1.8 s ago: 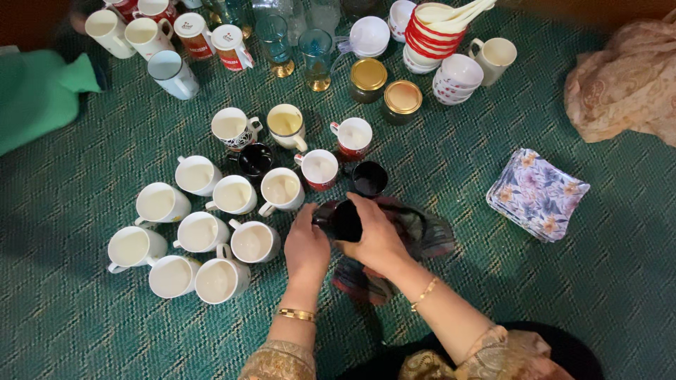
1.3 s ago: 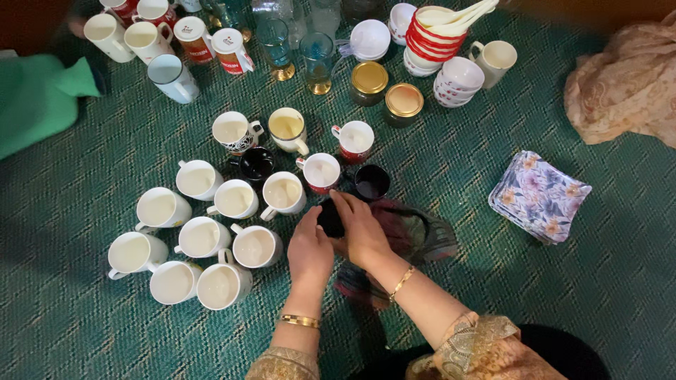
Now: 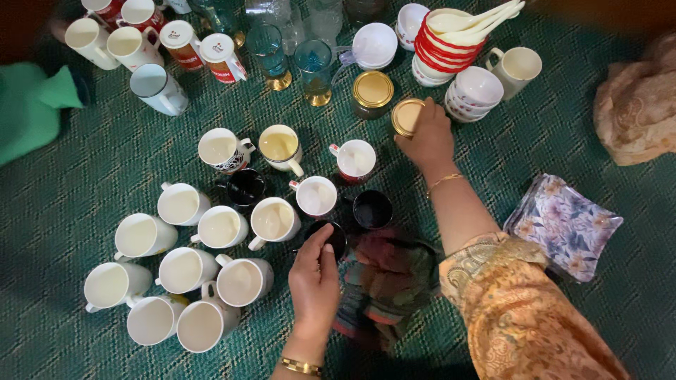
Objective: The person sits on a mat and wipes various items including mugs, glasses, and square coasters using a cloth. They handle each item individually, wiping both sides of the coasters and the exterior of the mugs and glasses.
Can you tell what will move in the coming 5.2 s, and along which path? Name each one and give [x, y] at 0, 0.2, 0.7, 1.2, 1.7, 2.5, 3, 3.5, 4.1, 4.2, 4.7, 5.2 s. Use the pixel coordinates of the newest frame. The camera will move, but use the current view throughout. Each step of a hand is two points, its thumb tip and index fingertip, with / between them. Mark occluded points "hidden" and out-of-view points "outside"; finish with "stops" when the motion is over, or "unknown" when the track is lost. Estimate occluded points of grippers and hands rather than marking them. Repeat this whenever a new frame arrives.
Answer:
dark striped cloth: [384, 283] [384, 283] [384, 283] [384, 306] [409, 283] [384, 283] [370, 274] [401, 246] [397, 239] [398, 244] [402, 251] [410, 242]
gold-lidded jar: [410, 119] [420, 141] [411, 226] [356, 270] [357, 273] hidden hidden [347, 278] [364, 275] [366, 270] [387, 297] [384, 281]
left hand: [328, 246]/[327, 227] [330, 246]/[329, 226] [358, 249]/[352, 226] [308, 247]/[340, 228] [314, 248]/[346, 231] [356, 266]/[374, 247] [309, 262]/[336, 245] [298, 263]/[338, 236] [381, 287]/[350, 248] [370, 276]/[358, 246] [352, 258]/[382, 254] [381, 280]/[371, 250]
right hand: [397, 141]/[431, 98] [406, 161]/[439, 126] [402, 253]/[431, 191] [396, 299]/[398, 255] [436, 266]/[436, 243] [411, 276]/[405, 240] [391, 319]/[383, 301] [416, 311]/[408, 288] [396, 282]/[426, 227] [398, 290]/[417, 234] [407, 263]/[400, 236] [414, 268]/[426, 237]

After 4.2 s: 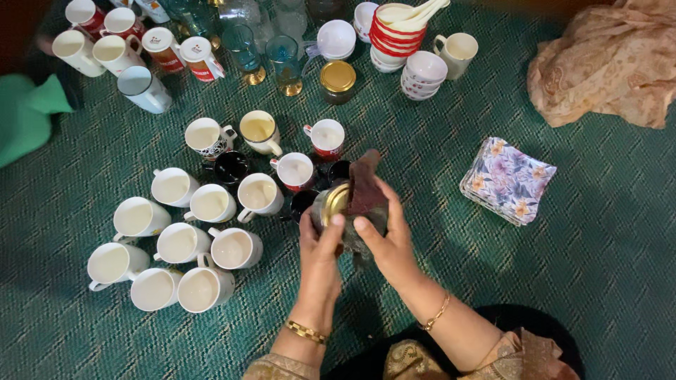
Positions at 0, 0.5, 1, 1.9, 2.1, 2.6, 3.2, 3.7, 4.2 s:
dark striped cloth: [365, 201] [373, 213] [380, 204] [364, 208] [364, 216] [399, 249] stops
gold-lidded jar: [333, 209] [353, 233] [347, 216] [338, 218] [322, 210] [315, 203] [342, 168] [375, 137] [373, 139]
left hand: [338, 217]/[329, 200] [323, 207]/[350, 207] [347, 219]/[340, 201] [335, 221]/[316, 211] [332, 222]/[296, 207] [312, 211]/[289, 202] [314, 206]/[303, 190] [304, 201]/[302, 192] [293, 201]/[293, 196]
right hand: [359, 222]/[374, 180] [369, 206]/[364, 190] [373, 207]/[384, 186] [364, 203]/[366, 190] [355, 218]/[365, 192] [365, 204]/[364, 181] [365, 168]/[357, 164] [386, 137]/[387, 142] [351, 95]/[364, 77]

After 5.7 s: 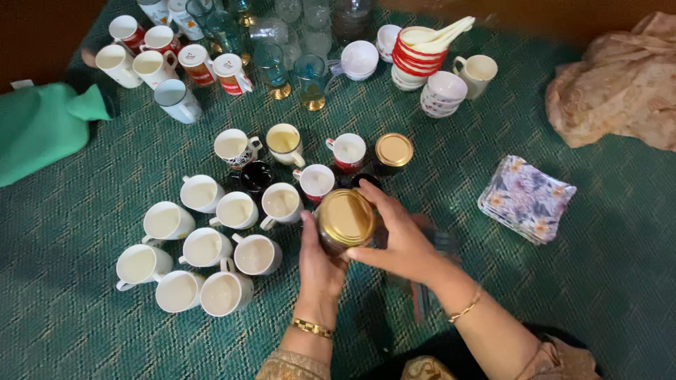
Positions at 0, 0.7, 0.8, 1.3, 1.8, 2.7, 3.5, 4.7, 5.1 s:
dark striped cloth: [423, 264] [391, 230] [361, 221] [386, 236] [362, 226] [380, 241] [381, 239] [379, 228] [389, 253]
gold-lidded jar: [344, 221] [341, 224] [338, 226] [376, 250] [372, 245] [365, 237] [354, 232] [362, 220] [348, 215]
left hand: [302, 213]/[334, 197] [306, 216]/[324, 199] [313, 214]/[333, 198] [363, 229]/[372, 219] [335, 224]/[348, 212] [367, 237]/[347, 224] [345, 228]/[334, 217] [364, 232]/[354, 224] [357, 232]/[328, 215]
right hand: [351, 255]/[364, 182] [393, 224]/[400, 191] [362, 254]/[365, 212] [387, 207]/[384, 194] [354, 263]/[358, 216] [387, 217]/[376, 209] [373, 243]/[378, 222] [390, 211]/[374, 207] [381, 222]/[382, 218]

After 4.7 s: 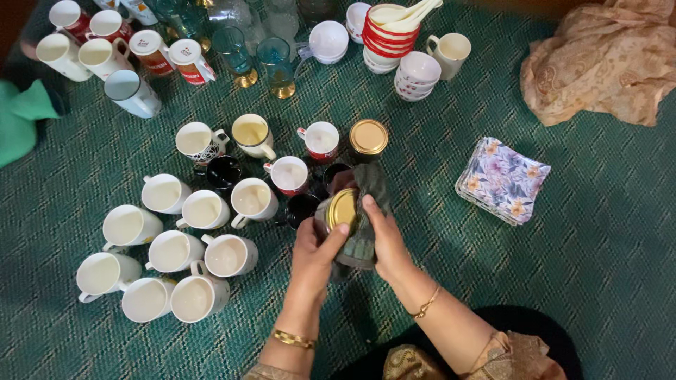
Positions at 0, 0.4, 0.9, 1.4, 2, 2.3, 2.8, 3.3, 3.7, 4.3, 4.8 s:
dark striped cloth: [362, 216] [375, 241] [392, 252] [392, 252] [392, 252] [392, 252] [392, 252] [392, 252] [392, 252] [380, 260] [379, 214]
gold-lidded jar: [368, 140] [368, 140] [368, 140] [368, 140] [368, 140] [360, 144] [358, 137] [348, 119] [341, 118] stops
gold-lidded jar: [338, 212] [323, 208] [337, 212] [365, 157] [370, 125] [371, 127] [365, 116] [351, 95] [345, 95] stops
blue glass with gold foot: [278, 66] [278, 66] [278, 66] [278, 66] [278, 66] [278, 66] [278, 66] [278, 66] [276, 63] [266, 71] [318, 154]
left hand: [344, 224]/[334, 215] [336, 224]/[307, 208] [331, 219]/[327, 214] [328, 215]/[322, 204] [315, 210]/[315, 201] [314, 213]/[314, 206] [306, 205]/[308, 199] [281, 122]/[278, 117] [276, 96]/[270, 69] [263, 90]/[267, 87] [300, 156]/[295, 159]
right hand: [370, 200]/[355, 196] [362, 212]/[364, 207] [341, 255]/[346, 181] [359, 179]/[385, 133] [364, 149]/[389, 104] [362, 157]/[403, 109] [356, 151]/[379, 117] [346, 134]/[366, 99] [366, 146]/[373, 131] [379, 225]/[379, 204] [425, 188]/[413, 184]

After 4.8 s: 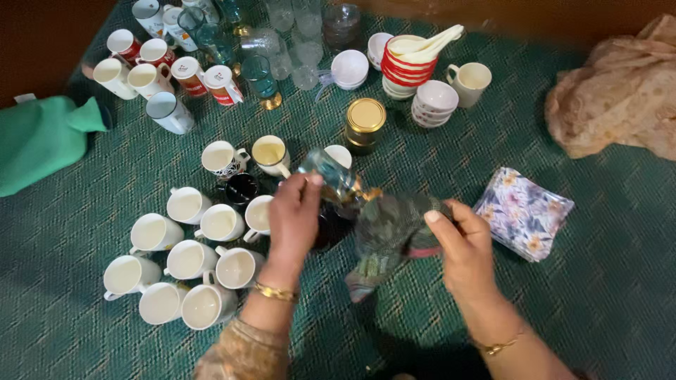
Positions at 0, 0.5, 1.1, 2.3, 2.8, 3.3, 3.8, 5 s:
dark striped cloth: [393, 234] [363, 231] [383, 268] [398, 223] [388, 232] [363, 272] [365, 314] [357, 261]
blue glass with gold foot: [333, 177] [348, 231] [363, 249] [360, 242] [335, 247] [316, 246] [327, 252] [302, 225]
left hand: [317, 178]/[313, 180] [354, 246]/[351, 241] [354, 248]/[334, 217] [379, 270]/[317, 212] [303, 229]/[312, 218] [278, 229]/[289, 220] [296, 225]/[306, 220] [323, 227]/[298, 207]
right hand: [432, 215]/[422, 210] [364, 256]/[377, 215] [368, 266]/[368, 229] [391, 239]/[389, 219] [379, 248]/[385, 216] [368, 295]/[355, 269] [353, 307]/[342, 274] [376, 266]/[378, 238]

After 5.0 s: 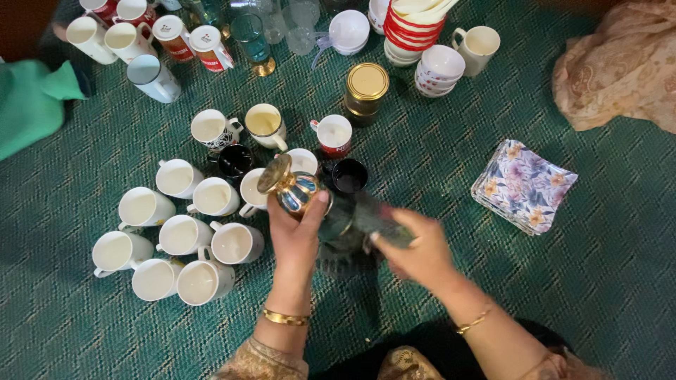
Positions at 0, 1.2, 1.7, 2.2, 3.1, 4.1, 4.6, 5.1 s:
dark striped cloth: [357, 230] [424, 223] [400, 255] stops
blue glass with gold foot: [300, 192] [393, 236] [364, 216] [378, 187] [423, 111] stops
blue glass with gold foot: [254, 44] [254, 44] [254, 44] [254, 44] [254, 44] [254, 44] [257, 48] [330, 131]
left hand: [322, 194]/[295, 175] [382, 260]/[381, 216] [355, 207]/[352, 196] [362, 204]/[365, 188] [353, 197]/[356, 190] [244, 149]/[249, 142] [255, 152]/[260, 146] [298, 158]/[314, 149]
right hand: [376, 235]/[378, 207] [409, 197]/[416, 210] [391, 221]/[391, 188] [386, 212]/[407, 168] [414, 126]/[439, 84] [274, 67]/[267, 35] [268, 72]/[274, 63] [367, 143]/[366, 143]

